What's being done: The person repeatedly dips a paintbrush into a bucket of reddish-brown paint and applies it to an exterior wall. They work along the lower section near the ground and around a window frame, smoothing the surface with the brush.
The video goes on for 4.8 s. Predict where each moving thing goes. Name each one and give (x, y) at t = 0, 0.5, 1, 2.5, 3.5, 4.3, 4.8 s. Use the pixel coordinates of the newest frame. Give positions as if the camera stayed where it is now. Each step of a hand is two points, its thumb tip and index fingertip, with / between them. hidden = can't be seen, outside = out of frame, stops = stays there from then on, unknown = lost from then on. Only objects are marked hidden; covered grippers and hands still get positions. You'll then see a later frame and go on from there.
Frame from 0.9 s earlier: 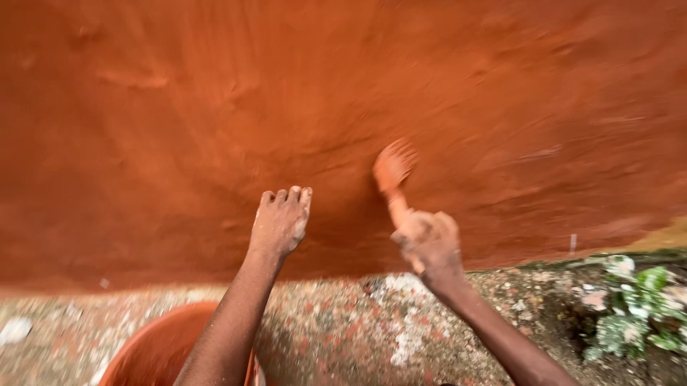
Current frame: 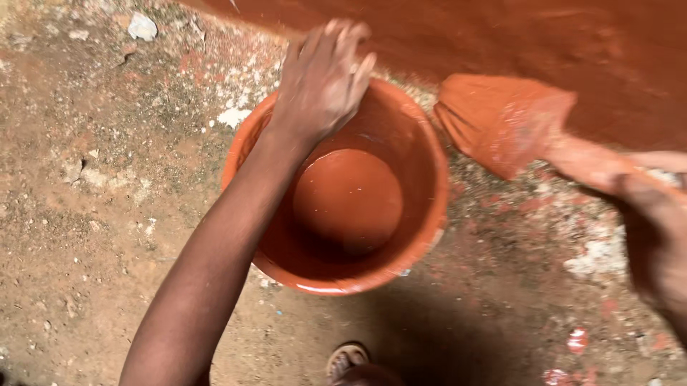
paint-covered wide paintbrush: (553, 145) (359, 189) (390, 173) outside outside outside outside
right hand: (622, 192)/(622, 166) (384, 222)/(387, 203) (424, 164)/(408, 156) outside outside outside outside

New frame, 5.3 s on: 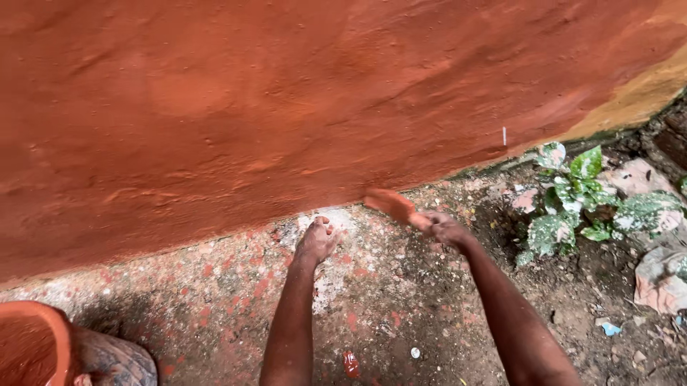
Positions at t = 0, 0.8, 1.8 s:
paint-covered wide paintbrush: (408, 213) (376, 211) (377, 205)
left hand: (346, 229)/(326, 215) (316, 252)/(300, 241) (323, 237)/(315, 243)
right hand: (414, 214)/(409, 208) (370, 226)/(375, 205) (383, 220)/(380, 207)

